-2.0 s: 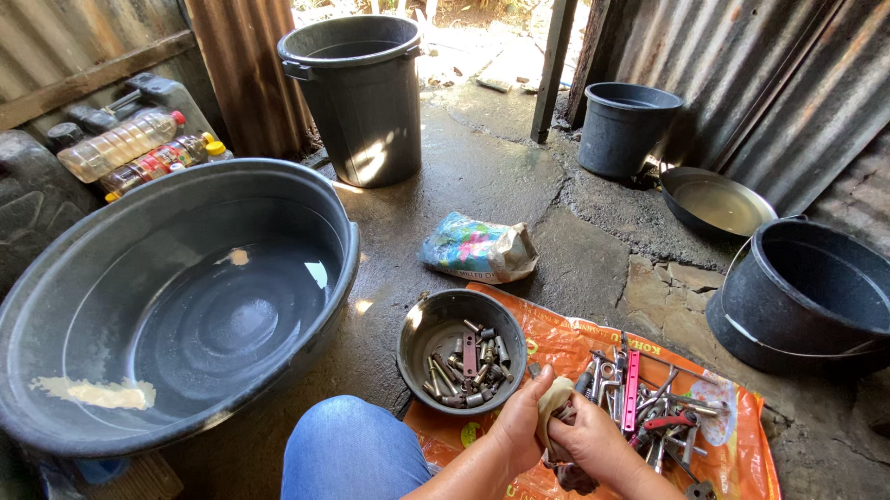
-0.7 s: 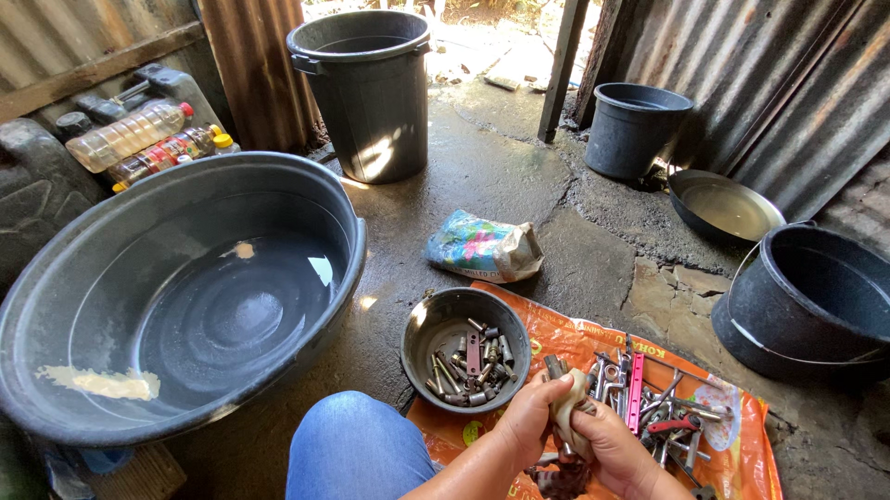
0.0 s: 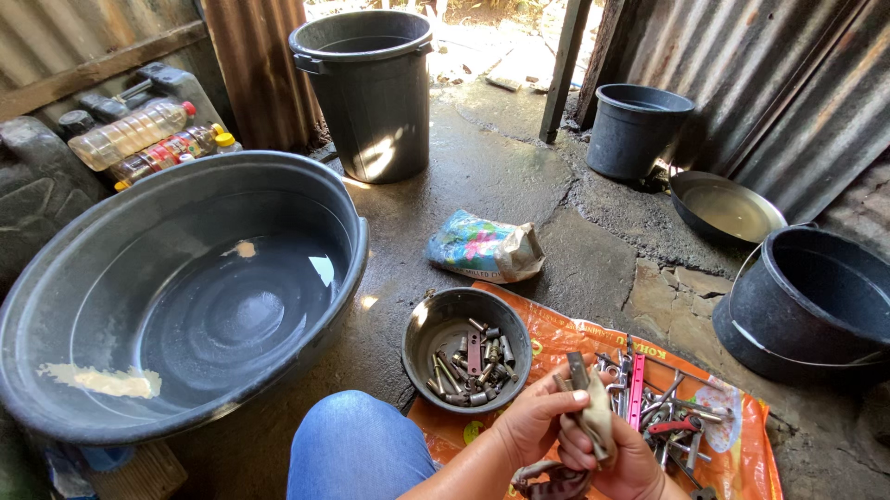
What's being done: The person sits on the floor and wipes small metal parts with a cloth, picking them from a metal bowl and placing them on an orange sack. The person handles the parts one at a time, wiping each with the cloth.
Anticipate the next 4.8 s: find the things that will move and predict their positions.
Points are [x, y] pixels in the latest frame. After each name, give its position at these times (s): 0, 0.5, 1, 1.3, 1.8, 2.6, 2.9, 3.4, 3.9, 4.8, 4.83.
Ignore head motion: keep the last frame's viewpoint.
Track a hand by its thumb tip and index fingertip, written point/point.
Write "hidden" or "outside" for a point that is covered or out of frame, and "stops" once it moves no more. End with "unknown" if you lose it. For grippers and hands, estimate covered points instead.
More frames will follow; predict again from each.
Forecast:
dirty beige cloth: [592, 424] [605, 437] [582, 432] [573, 425] [566, 434] [564, 434] [563, 435] [563, 439] [572, 427] [582, 426] [582, 426]
bunch of long metal sockets and bits: [581, 392] [580, 406] [559, 404] [555, 398] [547, 389] [543, 390] [545, 390] [542, 388] [554, 384] [563, 392] [564, 392]
left hand: [582, 392]/[592, 359] [579, 408]/[606, 384] [565, 364]/[581, 387] [563, 362]/[574, 379] [568, 369]/[575, 382] [560, 369]/[571, 384] [563, 371]/[574, 383] [557, 371]/[565, 384] [574, 378]/[581, 386] [596, 403]/[592, 401] [594, 400]/[592, 401]
right hand: [602, 407]/[574, 408] [634, 423]/[580, 426] [575, 401]/[554, 414] [571, 393]/[549, 417] [561, 413]/[540, 413] [557, 410]/[546, 411] [561, 403]/[554, 428] [553, 407]/[540, 410] [568, 392]/[562, 420] [585, 391]/[565, 431] [585, 390]/[564, 431]

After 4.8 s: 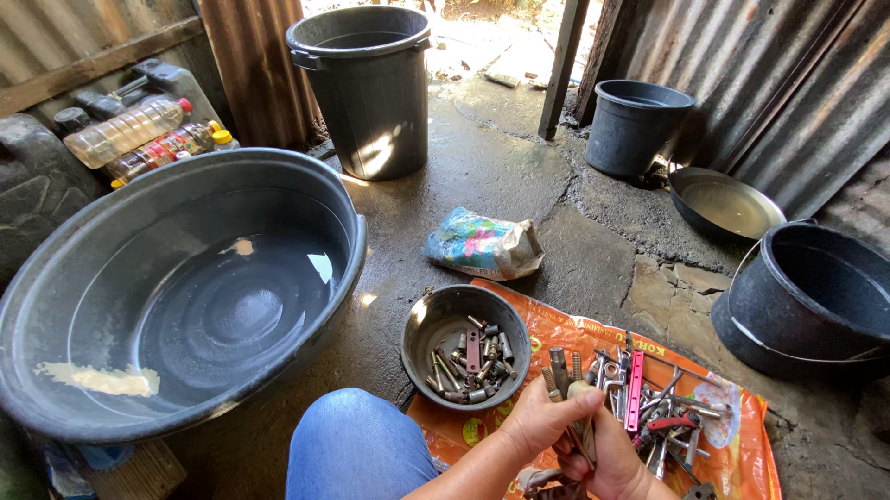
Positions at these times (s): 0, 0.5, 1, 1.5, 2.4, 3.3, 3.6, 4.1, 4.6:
dirty beige cloth: [581, 421] [579, 424] [572, 420] [548, 418] [552, 422] stops
bunch of long metal sockets and bits: [563, 387] [554, 385] [542, 381] [515, 372] [524, 369] [536, 374] [536, 375] [538, 377] [529, 373]
left hand: [594, 395]/[592, 396] [575, 373]/[579, 383] [561, 364]/[567, 370] [527, 348]/[545, 361] [540, 354]/[552, 366] [554, 367]/[559, 375] [555, 368]/[559, 375] [560, 369]/[566, 380] [547, 360]/[549, 368]
right hand: [585, 385]/[564, 426] [586, 388]/[558, 412] [578, 391]/[556, 408] [561, 399]/[538, 393] [558, 404]/[539, 400] [553, 413]/[538, 410] [556, 411]/[540, 408] [562, 408]/[545, 400] [564, 406]/[547, 391]

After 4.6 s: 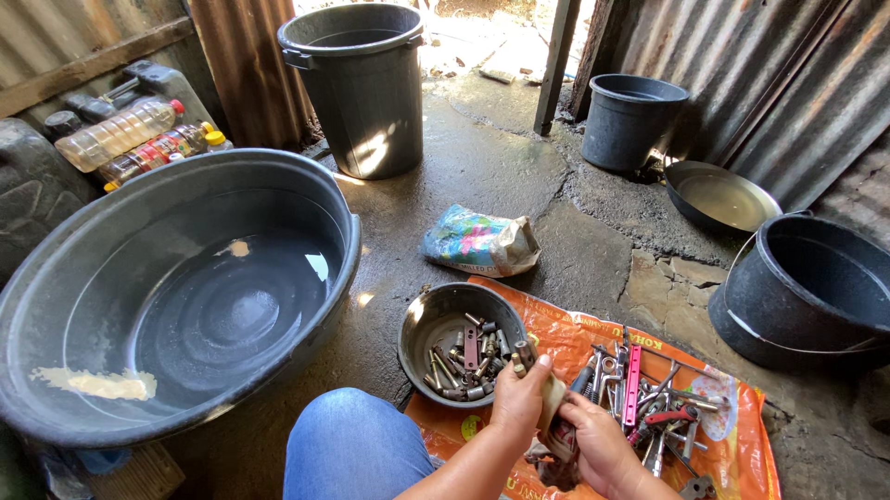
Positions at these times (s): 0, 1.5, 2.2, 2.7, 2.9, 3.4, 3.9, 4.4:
dirty beige cloth: [555, 421] [567, 390] [581, 390] [587, 390] [585, 390] [572, 386] stops
bunch of long metal sockets and bits: [527, 371] [546, 399] [558, 400] [568, 408] [566, 408] [551, 409] stops
left hand: [545, 357]/[547, 365] [569, 388]/[572, 393] [584, 409]/[580, 416] [589, 427]/[578, 434] [587, 427]/[578, 434] [580, 411]/[579, 412] [582, 422]/[578, 429] [583, 422]/[578, 431]
right hand: [563, 403]/[545, 388] [573, 384]/[567, 370] [575, 385]/[572, 374] [586, 384]/[579, 375] [584, 385]/[578, 378] [568, 388]/[560, 382] [572, 387]/[566, 377] [573, 385]/[567, 375]

